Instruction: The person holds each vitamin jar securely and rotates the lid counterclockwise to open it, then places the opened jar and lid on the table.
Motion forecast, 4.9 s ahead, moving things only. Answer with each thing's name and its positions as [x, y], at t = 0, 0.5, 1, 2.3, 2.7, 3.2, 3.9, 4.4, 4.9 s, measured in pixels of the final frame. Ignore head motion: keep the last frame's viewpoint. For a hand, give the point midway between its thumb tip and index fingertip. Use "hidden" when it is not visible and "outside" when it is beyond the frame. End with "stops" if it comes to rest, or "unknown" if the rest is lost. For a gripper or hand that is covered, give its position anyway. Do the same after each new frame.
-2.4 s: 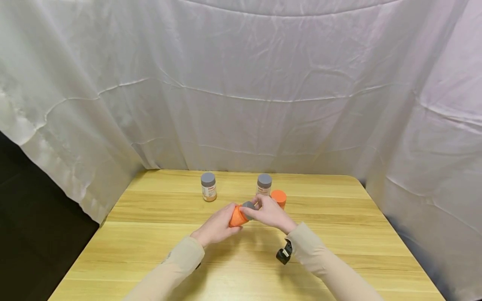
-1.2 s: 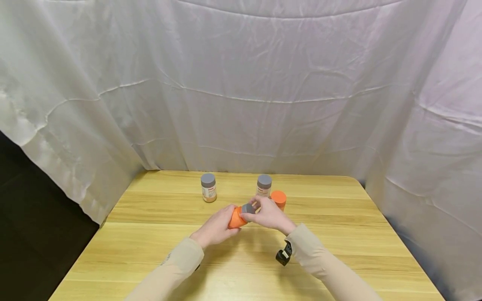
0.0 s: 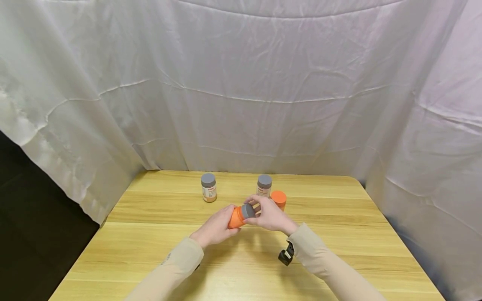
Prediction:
orange vitamin jar: [236, 218] [236, 218] [236, 218] [234, 217] [234, 216] [232, 213] [228, 208] [225, 208] [224, 210]
left hand: [241, 221] [240, 221] [240, 221] [239, 220] [239, 219] [238, 217] [235, 211] stops

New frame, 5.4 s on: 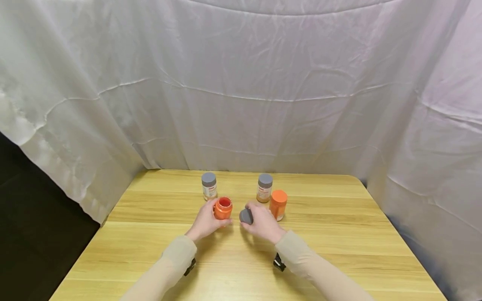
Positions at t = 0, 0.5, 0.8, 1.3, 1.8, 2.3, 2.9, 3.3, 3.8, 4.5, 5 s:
right hand: [244, 217] [244, 218] [245, 219] [245, 220] [246, 221] [248, 221] [249, 221] [250, 221] [250, 221] [246, 215] [244, 205]

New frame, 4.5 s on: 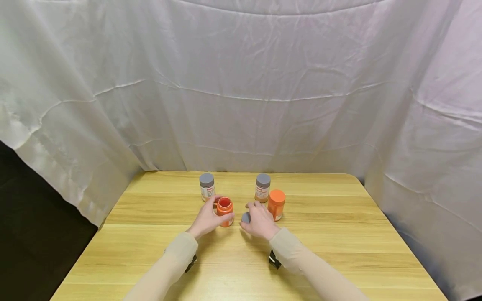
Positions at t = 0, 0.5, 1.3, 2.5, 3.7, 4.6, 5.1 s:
clear vitamin jar with white label: [207, 192] [207, 192] [207, 192] [207, 191] [208, 194] [201, 196] [197, 195]
gray lid of white-labeled jar: [206, 180] [206, 180] [206, 180] [207, 180] [207, 183] [200, 185] [197, 183]
left hand: [230, 205] [224, 192] [209, 180] [209, 181] [212, 191] [206, 192] [203, 191]
right hand: [244, 215] [242, 205] [240, 197] [236, 196] [238, 198] stops

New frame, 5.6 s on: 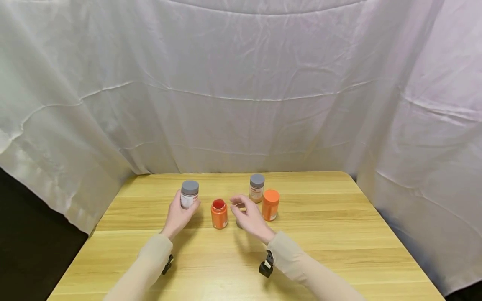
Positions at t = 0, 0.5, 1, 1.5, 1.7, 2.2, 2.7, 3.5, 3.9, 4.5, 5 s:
clear vitamin jar with white label: [188, 200] [191, 207] [199, 219] [214, 229] [219, 232] [232, 237] [237, 238] stops
gray lid of white-labeled jar: [190, 187] [194, 194] [204, 207] [220, 219] [227, 223] [240, 228] [246, 226] stops
left hand: [197, 196] [200, 204] [210, 214] [224, 227] [229, 232] [239, 238] [245, 238] stops
right hand: [232, 202] [235, 205] [237, 207] [241, 211] [242, 213] [243, 218] [243, 223] [246, 225] stops

